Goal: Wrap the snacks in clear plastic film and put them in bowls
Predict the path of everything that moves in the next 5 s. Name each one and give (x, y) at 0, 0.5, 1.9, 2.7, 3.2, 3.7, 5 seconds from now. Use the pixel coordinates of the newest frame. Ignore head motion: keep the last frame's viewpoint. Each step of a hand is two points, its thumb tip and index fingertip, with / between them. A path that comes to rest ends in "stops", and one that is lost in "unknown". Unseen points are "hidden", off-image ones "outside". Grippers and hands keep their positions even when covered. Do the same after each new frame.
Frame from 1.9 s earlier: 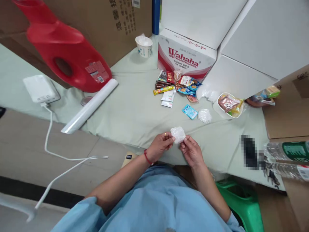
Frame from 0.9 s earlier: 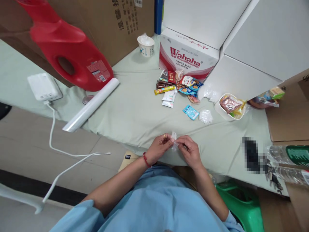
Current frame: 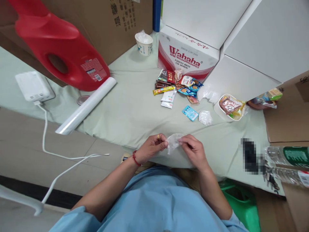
clear plastic film sheet: (174, 142) (176, 140) (168, 140) (157, 138) (158, 140) (158, 142) (175, 131)
left hand: (170, 142)/(165, 145) (160, 134)/(158, 133) (147, 124)/(147, 120) (150, 145)/(153, 149) (144, 148)/(148, 153) (152, 139)/(154, 140) (158, 122)/(154, 126)
right hand: (182, 144)/(179, 141) (195, 146)/(196, 153) (203, 160)/(203, 169) unknown

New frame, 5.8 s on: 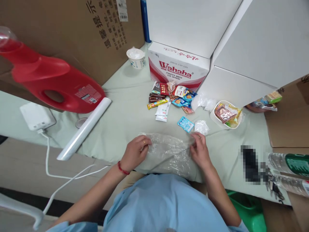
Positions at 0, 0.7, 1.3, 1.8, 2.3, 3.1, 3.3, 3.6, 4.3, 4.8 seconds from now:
red and white snack packet: (181, 92) (181, 92) (181, 92) (181, 92) (181, 92) (181, 92) (181, 92) (179, 91) (171, 148) (169, 143)
left hand: (146, 145)/(151, 147) (141, 156)/(149, 155) (150, 179)/(154, 174) (165, 163)/(166, 163) (160, 131)/(161, 126) (158, 140)/(161, 131) stops
right hand: (191, 146)/(189, 136) (186, 138)/(187, 139) (192, 134)/(192, 138) (182, 158)/(176, 157) (187, 172)/(180, 170) (191, 94)/(190, 94) (191, 103)/(190, 103) (181, 96)/(180, 94) (179, 148)/(174, 151) (170, 150)/(165, 141)

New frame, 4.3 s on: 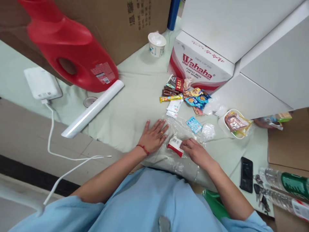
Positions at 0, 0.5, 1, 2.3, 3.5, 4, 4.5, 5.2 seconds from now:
clear plastic film sheet: (175, 148) (175, 148) (175, 148) (176, 141) (179, 142) (179, 142) (180, 144) (179, 133)
red and white snack packet: (176, 146) (173, 140) (174, 143) (174, 143) (171, 139) (174, 139) (174, 139) (177, 134)
left hand: (166, 135)/(170, 126) (166, 135)/(170, 126) (153, 140)/(162, 132) (154, 128)/(153, 126) (164, 129)/(158, 125) (175, 151)/(182, 145) (172, 151)/(178, 146) (155, 145)/(158, 143)
right hand: (187, 148)/(181, 150) (176, 148)/(173, 138) (186, 175)/(185, 159) (202, 137)/(201, 136) (174, 151)/(166, 145) (183, 156)/(178, 151) (188, 143)/(188, 145) (180, 138)/(178, 133)

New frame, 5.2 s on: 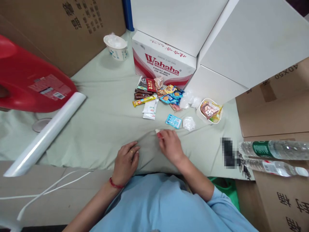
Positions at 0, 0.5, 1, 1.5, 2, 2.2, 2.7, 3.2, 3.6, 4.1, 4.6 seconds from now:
clear plastic film sheet: (158, 133) hidden hidden hidden hidden hidden (213, 102) stops
red and white snack packet: (158, 134) hidden hidden hidden hidden hidden (213, 102) stops
clear plastic film sheet: hidden hidden hidden hidden (191, 100) (194, 100) (179, 135) (174, 138) (161, 133) (168, 146) (167, 137)
left hand: (136, 152)/(140, 149) (139, 152)/(143, 148) (139, 152)/(143, 149) (139, 152)/(143, 149) (138, 152)/(143, 149) (138, 152)/(143, 150) (157, 136)/(162, 140) (166, 142)/(162, 142) (159, 141)/(157, 142) (164, 147)/(161, 143) (154, 137)/(151, 137)

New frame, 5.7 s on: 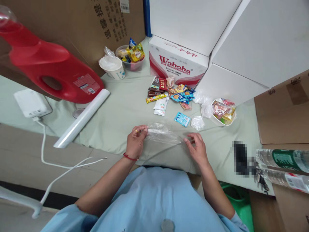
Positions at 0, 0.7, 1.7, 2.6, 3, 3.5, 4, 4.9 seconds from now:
clear plastic film sheet: (164, 134) (160, 139) (157, 141) (152, 132) stops
white patterned paper bowl: (113, 68) (113, 68) (113, 68) (107, 63) (122, 72) (175, 132) (170, 133) (186, 138)
folded wad of plastic film: (109, 53) (109, 53) (109, 53) (106, 52) (109, 62) (147, 114) stops
folded wad of plastic film: (111, 63) (111, 63) (111, 63) (107, 61) (120, 68) (175, 131) (169, 132) (200, 93)
left hand: (148, 128)/(147, 129) (146, 132)/(144, 134) (146, 144)/(146, 141) (125, 72)/(118, 69) (130, 85)/(131, 84) (173, 143)/(175, 143) (163, 139)/(170, 136) (178, 150)/(184, 150)
right hand: (183, 140)/(184, 137) (176, 132)/(178, 133) (170, 135)/(169, 136) (180, 147)/(175, 146) (193, 143)/(189, 141) (180, 140)/(172, 131) (174, 135)/(170, 131) (191, 157)/(186, 154)

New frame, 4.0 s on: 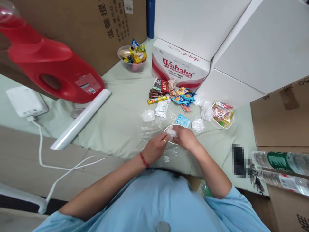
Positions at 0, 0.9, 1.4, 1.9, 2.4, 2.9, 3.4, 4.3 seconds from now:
white patterned paper bowl: (173, 135) (190, 141) (266, 108) hidden hidden hidden hidden hidden
clear plastic bowl: (133, 59) (133, 59) (133, 59) (133, 59) (133, 57) (133, 72) (147, 96) (144, 123)
bunch of colourful snack packets: (135, 53) (135, 53) (135, 53) (135, 53) (135, 52) (135, 67) (147, 90) (171, 91)
folded wad of plastic film: (171, 133) (202, 97) stops
left hand: (166, 141)/(172, 138) (181, 152)/(187, 152) (157, 145)/(161, 143) (139, 111)/(141, 112) (137, 75)/(136, 65) (141, 81)/(140, 83) (145, 92)/(145, 92) (132, 132)/(134, 130)
right hand: (176, 137)/(172, 132) (194, 159)/(189, 156) (269, 111)/(275, 113) (222, 147)/(220, 145) (175, 159)/(170, 152) (176, 159)/(171, 154) (177, 158)/(172, 154) (173, 168)/(171, 170)

